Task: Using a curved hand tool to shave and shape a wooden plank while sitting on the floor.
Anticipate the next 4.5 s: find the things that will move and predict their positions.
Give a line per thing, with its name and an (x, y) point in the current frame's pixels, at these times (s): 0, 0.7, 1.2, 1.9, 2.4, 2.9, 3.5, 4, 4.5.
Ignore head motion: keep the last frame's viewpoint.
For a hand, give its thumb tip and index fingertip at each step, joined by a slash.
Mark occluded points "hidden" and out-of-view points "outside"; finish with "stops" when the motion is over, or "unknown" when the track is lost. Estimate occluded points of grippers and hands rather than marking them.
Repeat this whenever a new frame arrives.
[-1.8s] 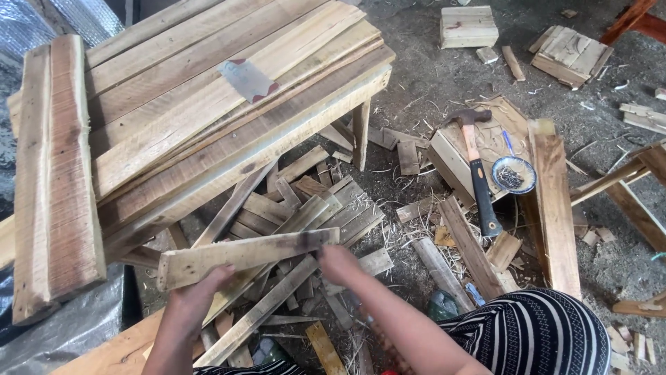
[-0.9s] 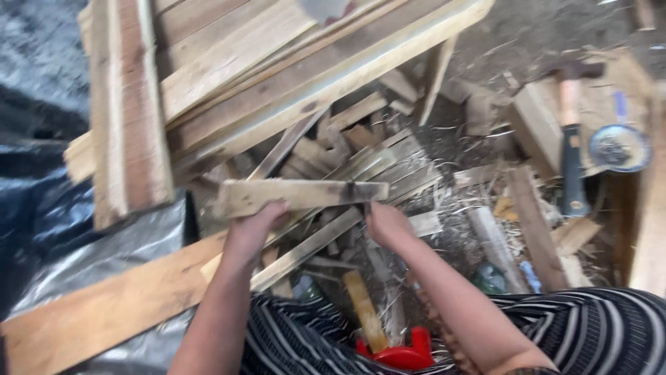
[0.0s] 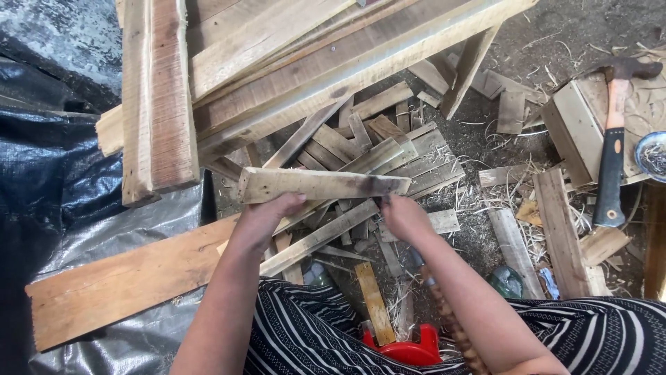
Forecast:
short tapered wooden plank: (323, 185) (323, 191) (324, 190) (325, 190) (329, 192) (326, 190) (327, 192) (324, 202) (329, 196)
curved billhook knife with wooden handle: (414, 253) (416, 242) (425, 242) (415, 242) (419, 245) (425, 245) (414, 242) (420, 242) (377, 265)
left hand: (309, 203)/(289, 184) (324, 204)/(312, 178) (326, 207)/(313, 185) (324, 209)/(314, 190) (323, 213)/(312, 190) (319, 207)/(307, 189) (317, 212)/(309, 194) (324, 222)/(325, 193) (323, 219)/(319, 208)
right hand: (384, 209)/(386, 211) (384, 201)/(384, 179) (396, 201)/(392, 183) (383, 206)/(384, 178) (385, 209)/(387, 178) (387, 198)/(398, 171) (382, 204)/(382, 177) (388, 200)/(388, 176) (341, 238)/(344, 196)

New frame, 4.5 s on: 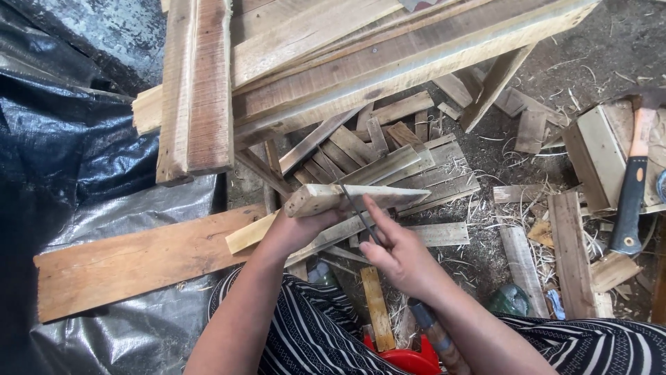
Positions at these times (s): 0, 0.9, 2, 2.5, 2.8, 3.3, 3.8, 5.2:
curved billhook knife with wooden handle: (395, 271) (404, 265) (422, 262) (393, 274) (392, 275) (392, 275) (394, 275) (408, 266)
left hand: (346, 220)/(341, 208) (351, 229)/(359, 212) (350, 219)/(347, 193) (349, 223)/(344, 195) (348, 224)/(345, 196) stops
right hand: (363, 240)/(367, 199) (366, 246)/(361, 194) (402, 204)/(384, 184) (363, 232)/(351, 192) (360, 232)/(351, 191) (358, 237)/(349, 195) (359, 236)/(353, 191) (371, 232)/(370, 194)

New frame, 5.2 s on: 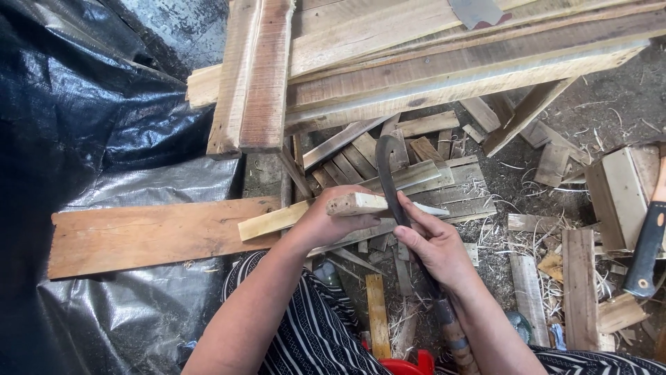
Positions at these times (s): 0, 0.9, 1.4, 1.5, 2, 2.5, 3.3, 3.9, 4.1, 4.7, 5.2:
curved billhook knife with wooden handle: (429, 275) (424, 274) (434, 267) (451, 263) (420, 275) (416, 278) (415, 277) (420, 273) (420, 279) stops
left hand: (381, 227)/(379, 202) (379, 225)/(376, 201) (375, 225)/(373, 200) (374, 224)/(372, 201) (377, 220)/(373, 199) (380, 224)/(374, 202) (377, 223)/(371, 200) (370, 220)/(364, 199) (366, 219)/(364, 202) (369, 219)/(364, 201) (371, 222)/(365, 200)
right hand: (397, 235)/(400, 199) (401, 223)/(398, 192) (407, 215)/(412, 189) (427, 208)/(432, 188) (397, 227)/(398, 190) (388, 229)/(387, 193) (392, 226)/(387, 190) (399, 218)/(399, 191) (398, 225)/(397, 191) (397, 224)/(403, 194) (400, 221)/(404, 193)

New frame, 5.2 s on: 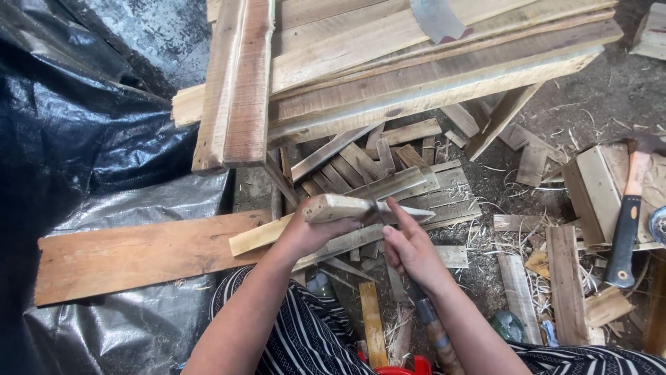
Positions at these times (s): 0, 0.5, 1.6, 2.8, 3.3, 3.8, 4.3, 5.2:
left hand: (358, 229)/(351, 207) (362, 229)/(356, 206) (348, 216)/(335, 190) (339, 220)/(330, 199) (345, 217)/(329, 194) (346, 215)/(326, 190) (346, 221)/(329, 191) (345, 219)/(338, 197)
right hand: (386, 226)/(389, 198) (380, 230)/(376, 199) (369, 228)/(376, 199) (397, 222)/(403, 211) (399, 223)/(404, 215) (378, 225)/(375, 204) (374, 228)/(381, 205) (379, 230)/(381, 205)

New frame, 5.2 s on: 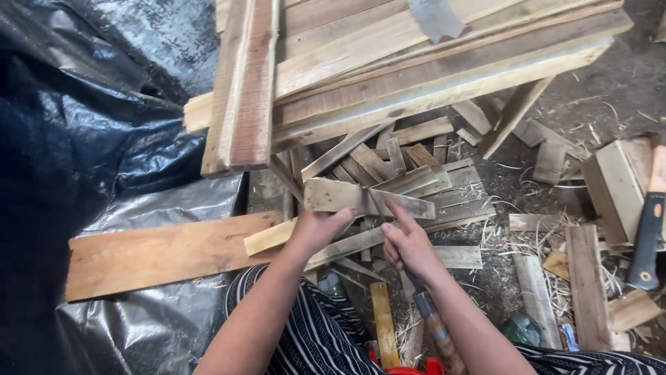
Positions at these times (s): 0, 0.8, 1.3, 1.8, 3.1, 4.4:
short tapered wooden plank: (367, 201) (376, 210) (379, 211) (373, 206) (364, 206) (367, 204)
curved billhook knife with wooden handle: (411, 275) (412, 269) (433, 262) (411, 273) (421, 269) (415, 265)
left hand: (351, 215)/(344, 194) (362, 234)/(366, 197) (358, 233)/(366, 197) (361, 227)/(364, 194) (347, 225)/(349, 190) (352, 221)/(352, 198)
right hand: (385, 226)/(388, 200) (378, 223)/(380, 194) (396, 219)/(408, 191) (377, 223)/(377, 186) (391, 213)/(402, 192) (404, 206)/(396, 209)

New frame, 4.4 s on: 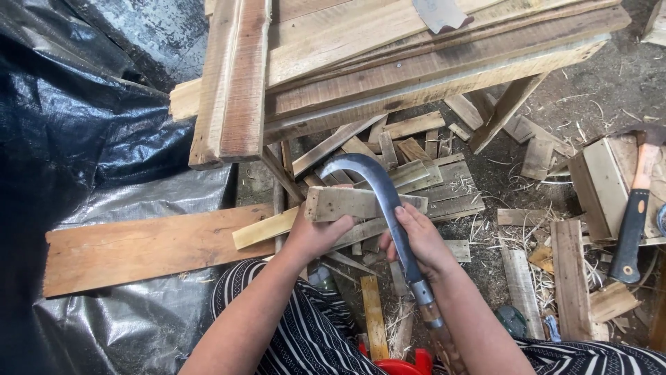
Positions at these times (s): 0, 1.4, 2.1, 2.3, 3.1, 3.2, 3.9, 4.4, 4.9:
short tapered wooden plank: (364, 204) (363, 208) (372, 209) (383, 213) (386, 215) (385, 215) (389, 216) (373, 213) (387, 220)
curved billhook knife with wooden handle: (410, 267) (410, 272) (417, 273) (414, 276) (424, 281) (423, 281) (424, 285) (460, 296) (422, 287)
left hand: (348, 220)/(348, 198) (358, 223)/(353, 208) (364, 228)/(360, 204) (368, 236)/(375, 202) (374, 235)/(381, 200) (375, 235)/(377, 200) (373, 234)/(382, 216) (363, 227)/(362, 202) (382, 235)/(385, 218)
right hand: (400, 207)/(392, 209) (395, 212)/(386, 226) (421, 198)/(391, 208) (403, 212)/(384, 194) (409, 221)/(387, 199) (408, 220)/(386, 200) (399, 232)/(390, 209) (439, 224)/(425, 195) (398, 222)/(393, 199)

